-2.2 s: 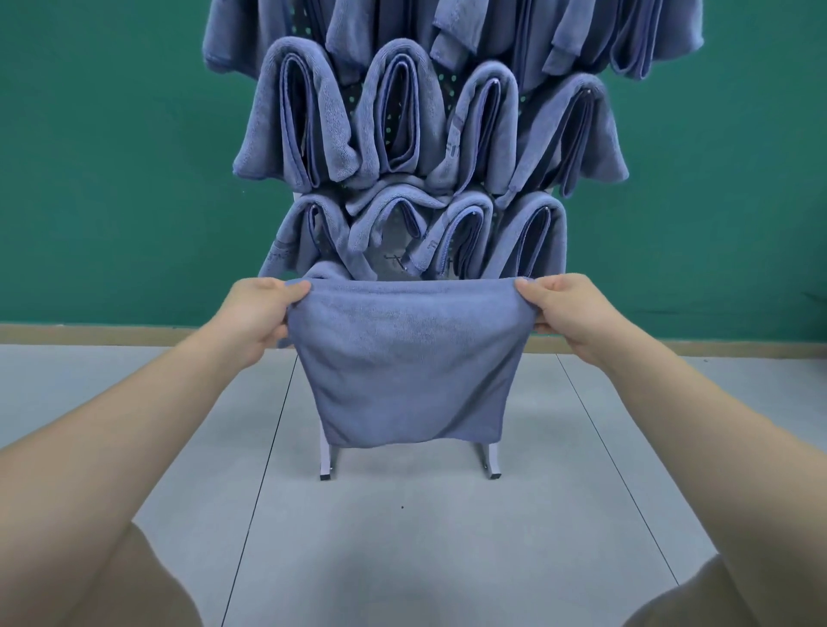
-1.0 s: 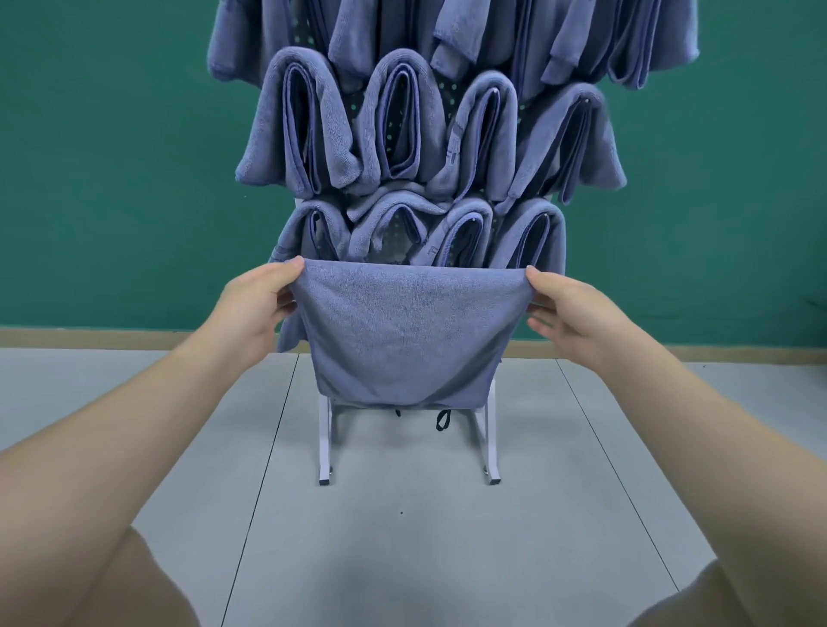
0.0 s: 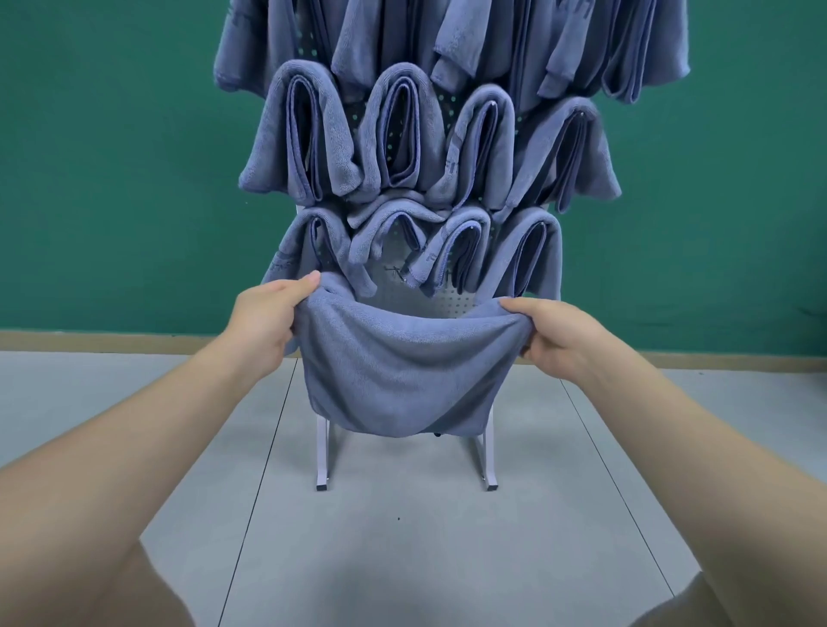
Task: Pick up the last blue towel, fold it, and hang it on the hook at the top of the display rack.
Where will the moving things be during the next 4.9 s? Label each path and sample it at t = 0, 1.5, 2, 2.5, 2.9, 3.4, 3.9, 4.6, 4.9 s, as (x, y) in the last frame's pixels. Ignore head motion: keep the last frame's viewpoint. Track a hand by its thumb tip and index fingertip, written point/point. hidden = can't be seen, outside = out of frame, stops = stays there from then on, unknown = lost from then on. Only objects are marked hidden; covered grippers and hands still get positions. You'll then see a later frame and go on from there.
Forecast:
blue towel: (407, 366) (416, 336) (415, 360) (403, 415) (397, 417) (385, 386) (378, 386) (399, 379) (426, 366)
left hand: (320, 273)/(318, 287) (298, 246)/(299, 243) (310, 294)/(302, 290) (355, 330)/(342, 337) (397, 333)/(396, 330) (382, 309)/(395, 292) (381, 311)/(400, 297) (361, 297)/(359, 308) (390, 310)/(404, 302)
right hand: (498, 306)/(493, 307) (551, 226)/(533, 261) (516, 300)/(529, 296) (466, 328)/(476, 331) (403, 327)/(400, 334) (402, 305)/(390, 306) (391, 297)/(386, 302) (465, 284)/(464, 309) (490, 272)/(481, 295)

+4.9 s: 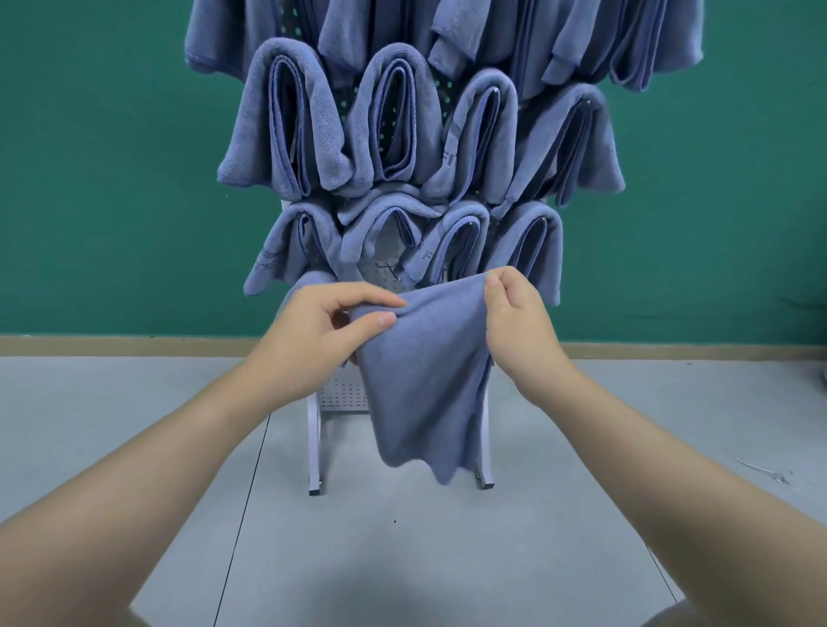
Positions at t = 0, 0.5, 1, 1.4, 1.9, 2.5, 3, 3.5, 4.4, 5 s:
blue towel: (428, 375) (462, 384) (451, 395) (398, 372) (401, 391) (419, 371) (420, 361) (409, 349) (455, 256) (439, 293)
left hand: (388, 315)/(403, 307) (424, 358)/(390, 377) (418, 325)/(427, 327) (390, 303)/(377, 335) (400, 316)/(383, 317) (401, 314)/(420, 309) (436, 327)/(414, 293) (418, 328)/(422, 317) (443, 369)/(431, 362) (428, 342)/(426, 324)
right hand: (493, 272)/(485, 298) (514, 280)/(510, 311) (513, 264)/(499, 288) (439, 315)/(430, 322) (425, 314)/(460, 349) (430, 288)/(424, 330) (436, 277)/(415, 278) (411, 278)/(405, 287) (482, 159)/(468, 163) (455, 206)/(439, 217)

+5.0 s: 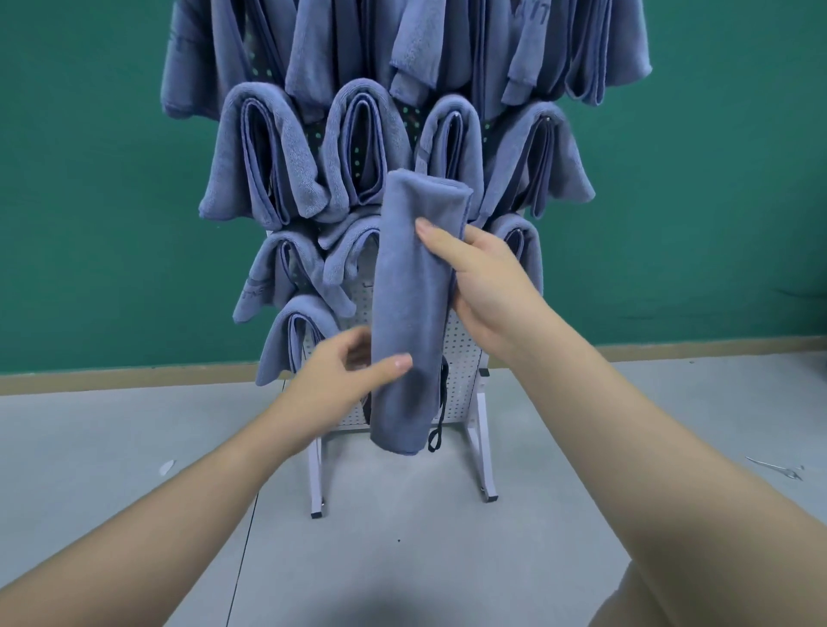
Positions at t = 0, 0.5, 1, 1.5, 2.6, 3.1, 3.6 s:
blue towel: (413, 310) (402, 333) (396, 379) (373, 376) (457, 362) (506, 307) (501, 298)
left hand: (407, 359)/(405, 341) (394, 334)/(395, 340) (406, 359)/(421, 343) (375, 346)/(412, 337) (474, 356)/(468, 334) (483, 318)/(503, 292) (481, 302)/(502, 288)
right hand: (421, 227)/(409, 238) (439, 255)/(429, 257) (460, 314)/(477, 303) (422, 361)/(397, 285) (475, 350)/(473, 360) (524, 309)/(512, 299) (520, 300)/(504, 294)

